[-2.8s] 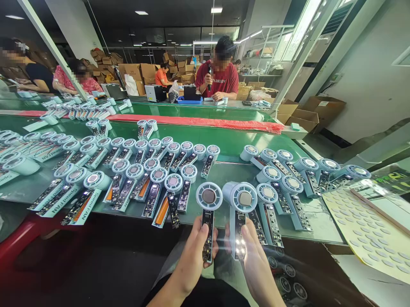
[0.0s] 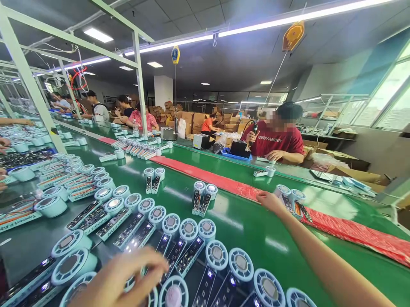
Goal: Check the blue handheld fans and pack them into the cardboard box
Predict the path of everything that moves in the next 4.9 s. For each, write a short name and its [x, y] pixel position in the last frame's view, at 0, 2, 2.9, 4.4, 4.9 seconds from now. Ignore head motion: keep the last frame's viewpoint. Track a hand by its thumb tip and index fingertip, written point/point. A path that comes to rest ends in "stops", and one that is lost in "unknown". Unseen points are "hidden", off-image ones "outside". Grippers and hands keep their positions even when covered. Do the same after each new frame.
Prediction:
light blue fan with orange battery: [198, 196] hidden outside outside outside
light blue handheld fan: [208, 198] [227, 195] outside outside outside
light blue handheld fan: [149, 179] [149, 179] [149, 179] [174, 189] [198, 268]
light blue handheld fan: [158, 179] [158, 179] [158, 179] [186, 190] [215, 283]
right hand: [255, 197]/[257, 198] [224, 194]/[223, 196] outside unknown

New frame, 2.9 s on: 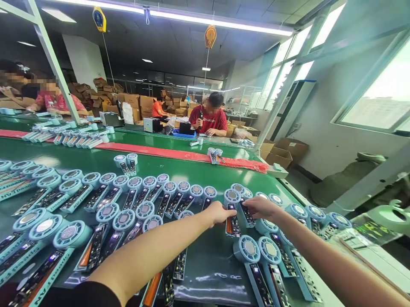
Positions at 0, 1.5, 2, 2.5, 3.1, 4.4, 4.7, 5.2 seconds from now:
light blue handheld fan: [122, 165] [130, 164] [155, 193] [202, 250] [210, 264] [209, 257] [208, 254] [208, 254]
light blue handheld fan: [132, 163] [141, 163] [166, 196] [219, 269] [230, 275] [227, 265] [224, 258] [224, 258]
left hand: [235, 211]/[233, 214] [145, 169]/[139, 167] unknown

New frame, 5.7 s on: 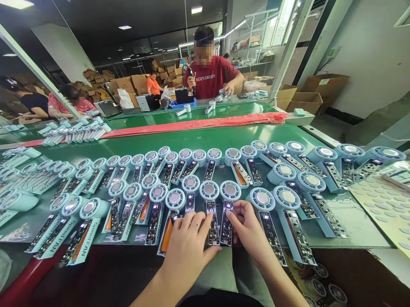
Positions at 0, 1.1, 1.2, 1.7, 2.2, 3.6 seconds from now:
light blue handheld fan: [211, 209] [212, 205] [212, 203] [220, 207] [285, 232] hidden
light blue handheld fan: [228, 209] [235, 201] [235, 201] [235, 201] [235, 201] hidden
left hand: [215, 244]/[213, 214] [223, 227]/[200, 196] [223, 226]/[199, 197] [230, 234]/[225, 218] [280, 253]/[276, 229] outside
right hand: [228, 209]/[234, 207] [395, 227]/[389, 221] [407, 224]/[404, 221] [390, 213]/[385, 216] outside unknown

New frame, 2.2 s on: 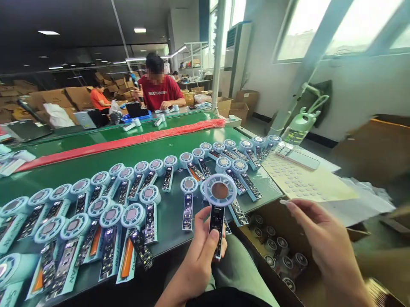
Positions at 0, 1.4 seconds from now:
light blue handheld fan: [218, 211] outside
left hand: [214, 228]/[214, 211] outside
right hand: [288, 202]/[288, 203] outside

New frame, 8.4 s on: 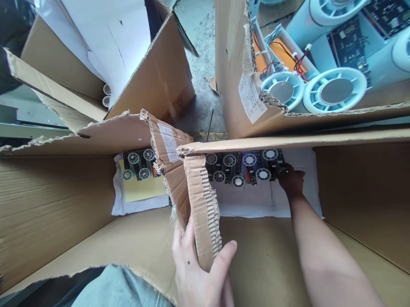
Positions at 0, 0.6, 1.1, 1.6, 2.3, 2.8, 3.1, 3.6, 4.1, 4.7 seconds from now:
left hand: [209, 247]/[209, 224] [211, 247]/[210, 224] [212, 247]/[213, 225] [215, 252]/[235, 243] outside/[210, 283] unknown

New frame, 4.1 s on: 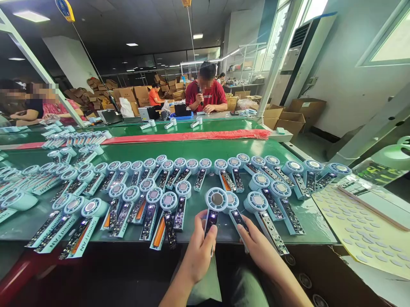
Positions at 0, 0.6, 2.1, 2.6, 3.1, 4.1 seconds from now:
light blue handheld fan: [213, 217] [212, 212] [230, 205] stops
light blue handheld fan: [236, 217] [233, 211] [243, 243] [207, 225] [224, 216] [230, 241]
light blue handheld fan: [181, 202] [181, 202] [181, 202] [181, 202] [190, 188] [202, 244]
left hand: [214, 224]/[211, 214] [211, 214]/[211, 215] [224, 206]/[216, 207] [189, 205]/[183, 202] [196, 193]/[195, 189] [200, 254]/[199, 239]
right hand: [238, 224]/[235, 215] [237, 220]/[236, 206] [245, 261]/[246, 241] [207, 230]/[210, 223] [229, 220]/[228, 216] [233, 248]/[234, 241]

